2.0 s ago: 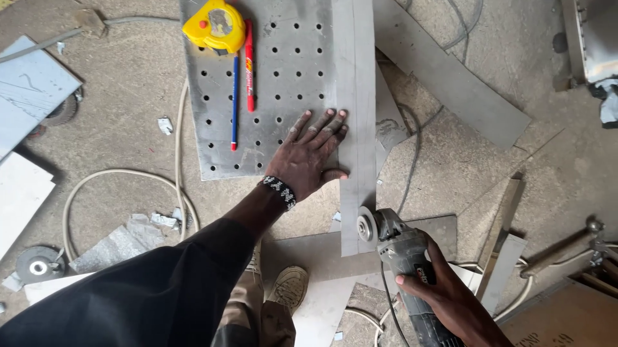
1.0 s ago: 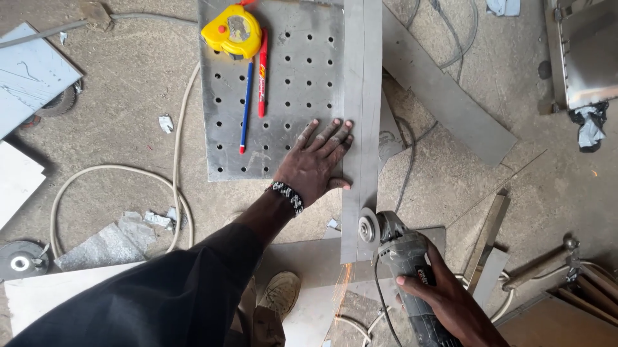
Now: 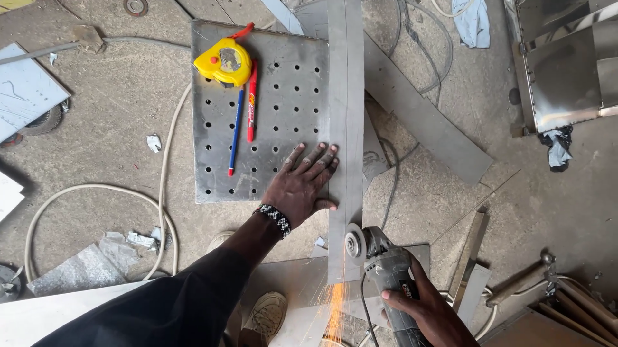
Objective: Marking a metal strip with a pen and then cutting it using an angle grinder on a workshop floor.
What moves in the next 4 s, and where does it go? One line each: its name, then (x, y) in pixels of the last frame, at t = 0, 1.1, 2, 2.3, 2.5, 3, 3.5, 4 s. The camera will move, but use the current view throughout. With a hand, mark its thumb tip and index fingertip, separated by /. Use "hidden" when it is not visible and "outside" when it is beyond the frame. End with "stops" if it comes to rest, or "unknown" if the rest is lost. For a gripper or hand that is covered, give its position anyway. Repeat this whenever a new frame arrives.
right hand: (383, 290)/(391, 245) (388, 290)/(398, 245) (388, 281)/(395, 241) (387, 292)/(390, 249) (388, 275)/(394, 236) (386, 283)/(394, 244) stops

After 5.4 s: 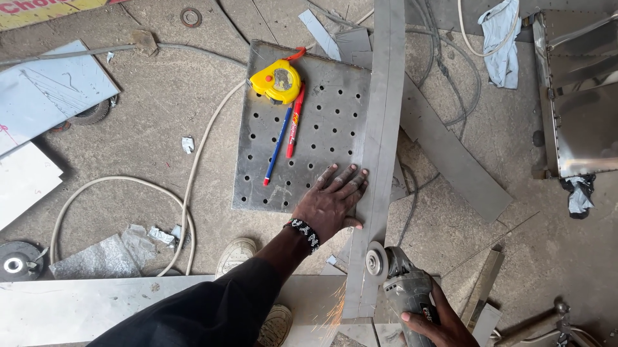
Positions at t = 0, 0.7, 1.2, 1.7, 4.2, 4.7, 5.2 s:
right hand: (407, 313)/(414, 271) (409, 328)/(408, 287) (409, 338)/(403, 313) (377, 324)/(371, 283) unknown

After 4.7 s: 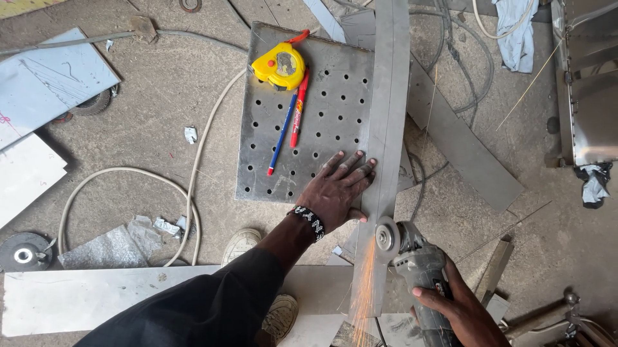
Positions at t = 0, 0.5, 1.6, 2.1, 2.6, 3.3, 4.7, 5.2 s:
left hand: (372, 220)/(377, 174) (370, 209)/(379, 164) stops

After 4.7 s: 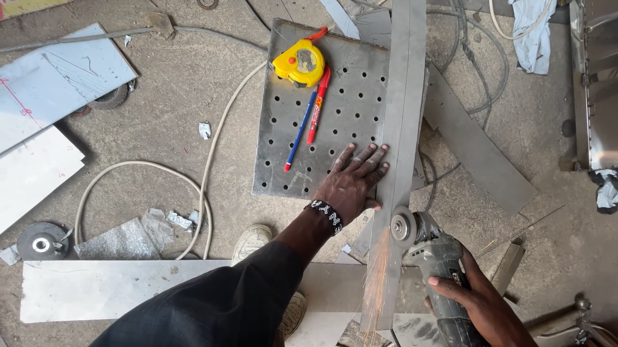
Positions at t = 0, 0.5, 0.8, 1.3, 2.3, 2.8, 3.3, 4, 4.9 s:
left hand: (382, 206)/(390, 165) (381, 207)/(389, 168) (382, 209)/(389, 170) (387, 200)/(396, 162) (381, 218)/(393, 181) (386, 219)/(395, 175) stops

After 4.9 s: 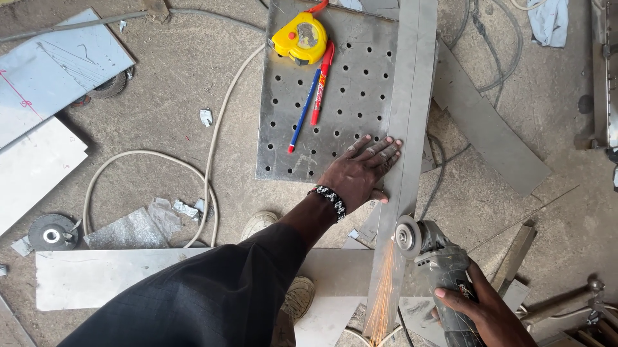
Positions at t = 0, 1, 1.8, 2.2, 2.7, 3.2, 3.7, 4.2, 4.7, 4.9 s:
left hand: (391, 202)/(402, 152) (390, 203)/(402, 153) (389, 202)/(400, 154) (388, 204)/(400, 156) (392, 187)/(400, 161) (394, 185)/(406, 138) (395, 184)/(403, 141) stops
right hand: (449, 311)/(438, 279) (447, 296)/(436, 264) (449, 286)/(441, 254) (446, 293)/(443, 262) (433, 286)/(432, 247) (429, 288)/(417, 249) (450, 292)/(447, 261) (463, 300)/(444, 279) (450, 273)/(451, 243) (438, 270)/(429, 237)

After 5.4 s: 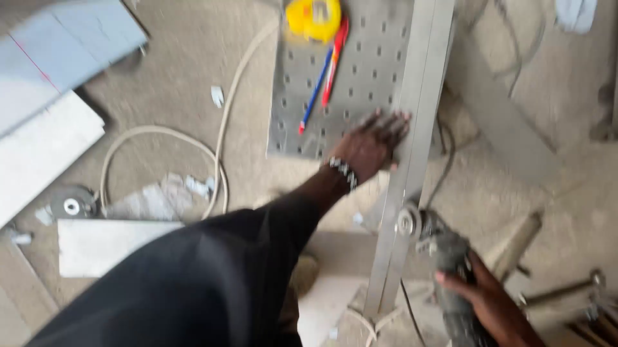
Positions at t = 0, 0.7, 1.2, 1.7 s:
right hand: (443, 236)/(448, 209) (453, 263)/(454, 235) (441, 251)/(443, 224) (440, 246)/(445, 218)

